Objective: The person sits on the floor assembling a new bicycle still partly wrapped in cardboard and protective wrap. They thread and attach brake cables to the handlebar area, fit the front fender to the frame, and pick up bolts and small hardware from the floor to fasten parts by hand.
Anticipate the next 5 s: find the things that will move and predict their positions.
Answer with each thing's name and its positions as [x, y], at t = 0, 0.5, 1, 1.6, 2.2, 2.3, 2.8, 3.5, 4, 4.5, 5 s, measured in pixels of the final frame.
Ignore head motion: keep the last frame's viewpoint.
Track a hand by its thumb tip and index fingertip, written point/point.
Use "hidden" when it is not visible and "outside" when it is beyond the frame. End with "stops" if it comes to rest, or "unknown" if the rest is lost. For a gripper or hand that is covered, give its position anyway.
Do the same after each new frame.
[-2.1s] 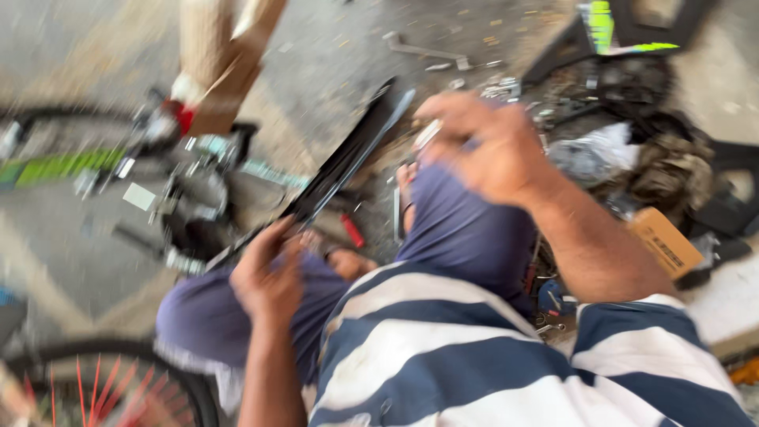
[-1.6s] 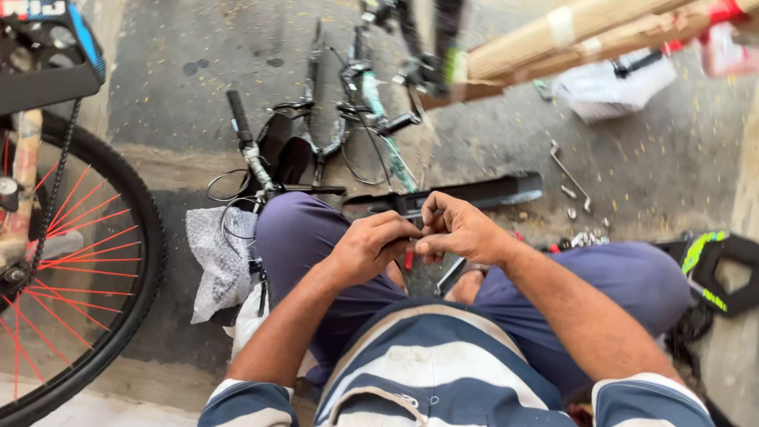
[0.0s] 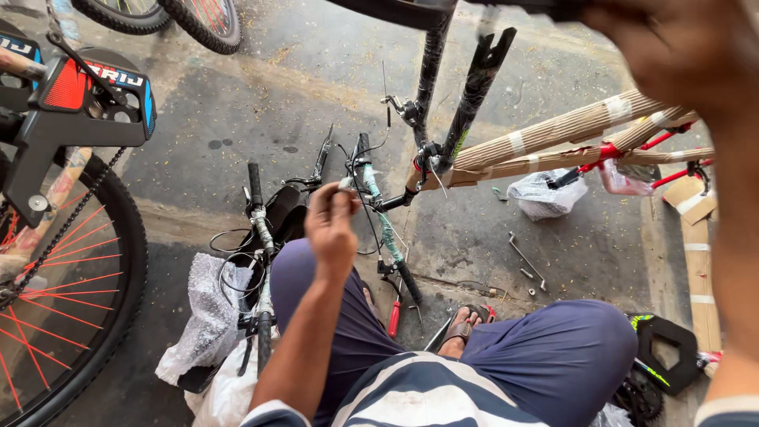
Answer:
black plastic front fender: [498, 7] [453, 120] [465, 132] [456, 137] [464, 151] [465, 151] [464, 148] [472, 144] [477, 143] [454, 155] [411, 167]
small silver bolt: [345, 184] [388, 183] [420, 182] hidden hidden hidden hidden hidden hidden hidden hidden
left hand: [340, 194]/[344, 187] [398, 189]/[401, 186] [410, 182]/[412, 182] [405, 184]/[407, 181] [419, 176]/[420, 173] [430, 179]/[432, 181] [425, 165]/[429, 166] [436, 169]/[438, 171] [432, 166]/[429, 165] [413, 171]/[415, 175] [382, 184]/[383, 179]
right hand: [585, 42]/[577, 33] [484, 120]/[465, 119] [487, 133]/[475, 129] [474, 138]/[468, 137] [486, 166]/[482, 159] [486, 169]/[482, 159] [485, 159]/[484, 164] [485, 161]/[481, 159] [476, 154]/[477, 154] [450, 171]/[448, 170] [420, 171]/[418, 165]

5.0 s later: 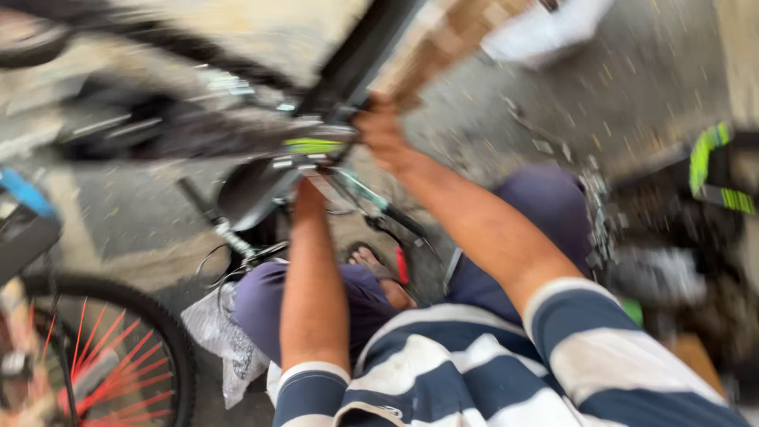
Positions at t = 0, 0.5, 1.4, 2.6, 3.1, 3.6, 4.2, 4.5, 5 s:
black plastic front fender: [332, 95] [263, 91] [247, 105] [269, 108] [277, 128] [372, 46] [381, 50] [383, 49] [378, 59]
left hand: [313, 131]/[314, 120] [268, 133]/[283, 122] [257, 152]/[268, 142] [262, 161]/[276, 146] [288, 163]/[293, 153] [330, 137]/[327, 130] [324, 123]/[316, 104] [329, 109]/[320, 91] [325, 104]/[316, 84]
right hand: [341, 103]/[336, 93] [574, 210]/[564, 207] [577, 195]/[589, 192] [605, 192]/[611, 193] [589, 179]/[596, 178] [581, 118]/[584, 110] [365, 82]/[368, 68] [374, 61]/[370, 54] [365, 71]/[366, 60]

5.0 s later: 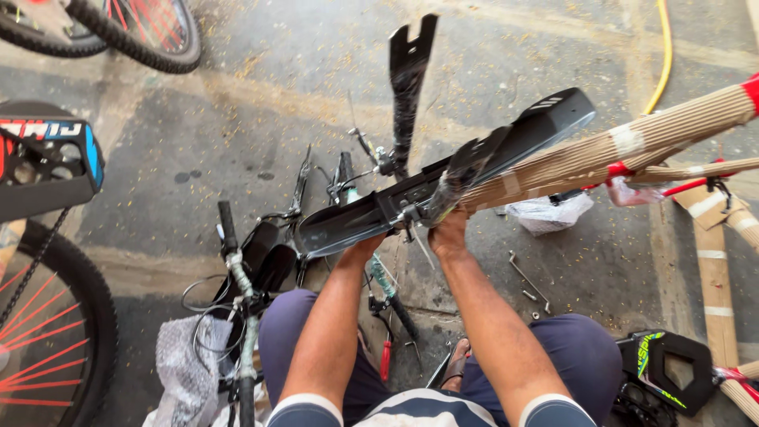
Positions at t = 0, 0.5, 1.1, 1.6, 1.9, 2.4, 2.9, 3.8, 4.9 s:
black plastic front fender: [445, 184] [441, 185] [442, 187] [440, 185] [439, 185] [433, 188] [443, 180] [424, 181] [419, 181]
black bicycle fork with green decals: [457, 178] [457, 178] [457, 178] [457, 178] [457, 178] [457, 178] [457, 178] [397, 176] [365, 178]
left hand: [386, 197]/[392, 181] [376, 197]/[388, 182] [392, 201]/[390, 182] [386, 214]/[383, 192] [388, 205]/[385, 184] [380, 221]/[376, 202] [394, 214]/[382, 191] [360, 202]/[356, 187] [383, 201]/[369, 195]
right hand: [434, 188]/[437, 181] [425, 197]/[435, 178] [427, 202]/[434, 182] [426, 205]/[428, 185] [422, 196]/[431, 176] [421, 195]/[426, 178] [427, 190]/[425, 180] [405, 205]/[411, 188] [423, 207]/[427, 190]

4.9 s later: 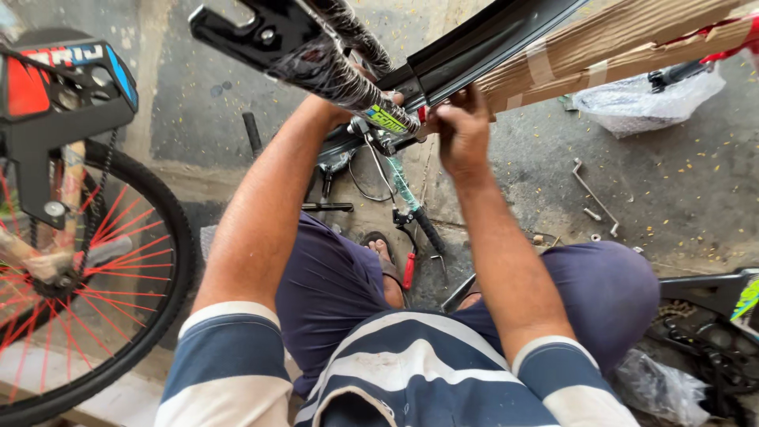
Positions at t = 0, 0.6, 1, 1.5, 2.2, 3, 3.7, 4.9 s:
black plastic front fender: [441, 66] [420, 73] [385, 84] [433, 66] [483, 29] [488, 38] [508, 26] [496, 39]
steel offset ring spanner: [595, 197] [595, 197] [595, 197] [583, 192] outside [441, 55] [418, 65] [534, 92]
black bicycle fork with green decals: [314, 71] [244, 104] [311, 110] [280, 85] [405, 31] [552, 14] [558, 3] [460, 42]
left hand: [397, 98]/[385, 91] [371, 105]/[346, 114] [359, 101]/[332, 104] [369, 104]/[356, 87] [400, 84]/[393, 71] [438, 78]/[426, 65] [439, 84]/[428, 72] [422, 93]/[405, 81]
right hand: [443, 102]/[450, 78] [452, 79]/[458, 56] [463, 149]/[466, 127] [581, 192]/[589, 182] [740, 103]/[727, 99] [472, 47]/[485, 28] [442, 73]/[447, 62] [491, 100]/[494, 91]

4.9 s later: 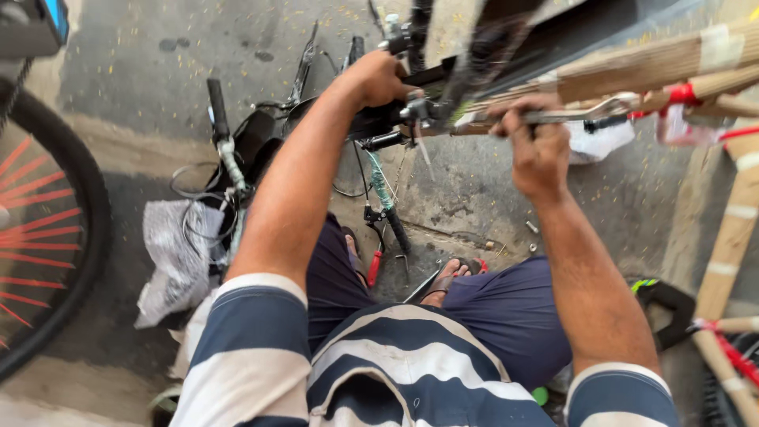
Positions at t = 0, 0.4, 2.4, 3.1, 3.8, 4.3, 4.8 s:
black plastic front fender: [492, 65] [450, 74] [376, 102] [436, 71] [448, 72] [453, 72] [448, 77]
steel offset ring spanner: [555, 115] [476, 165] hidden [463, 237] [548, 163] [458, 141] [456, 153]
black bicycle fork with green decals: [480, 59] [374, 40] [272, 86] [321, 60] [371, 52] [372, 55] [375, 67]
left hand: [420, 98]/[400, 84] [386, 89]/[394, 85] [345, 104]/[346, 98] [369, 89]/[371, 82] [395, 85]/[396, 78] [400, 85]/[398, 76] [395, 89]/[394, 76]
right hand: [506, 116]/[511, 109] [453, 176]/[449, 161] [465, 238]/[464, 238] [468, 222]/[467, 225] [525, 169]/[526, 154] [438, 114]/[435, 116] [430, 121]/[430, 129]

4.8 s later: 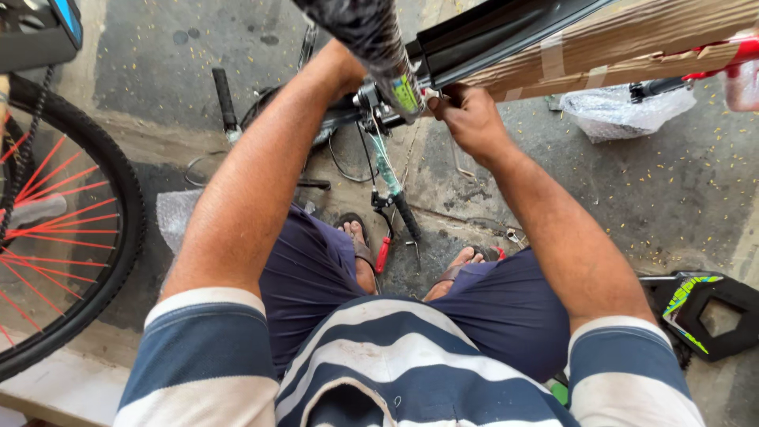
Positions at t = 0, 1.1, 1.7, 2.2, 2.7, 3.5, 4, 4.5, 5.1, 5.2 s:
black plastic front fender: [457, 45] [458, 47] [441, 67] [455, 53] [458, 47] [456, 52] [449, 55] [437, 60] [453, 53] [455, 51]
steel offset ring spanner: [451, 136] [448, 113] [440, 112] [447, 111] [449, 110] [447, 112] [444, 108] [451, 146] [458, 144] [447, 112]
black bicycle fork with green decals: [374, 42] [386, 52] [356, 66] [372, 50] [376, 46] [376, 48] [351, 51] [270, 51] [339, 56] [353, 56]
left hand: [397, 64]/[396, 49] [401, 73]/[403, 64] [370, 88]/[373, 78] [390, 80]/[391, 63] [398, 75]/[400, 59] [396, 83]/[398, 67] [384, 80]/[386, 63] [363, 80]/[365, 64] [366, 83]/[370, 66] [376, 80]/[384, 63]
right hand: [432, 98]/[435, 107] [442, 104]/[443, 91] [439, 103]/[438, 92] [441, 107]/[446, 89] [445, 104]/[441, 85] [441, 110]/[445, 80] [442, 109]/[440, 89] [434, 110]/[437, 110] [444, 109]/[441, 106] [446, 109]/[444, 98]

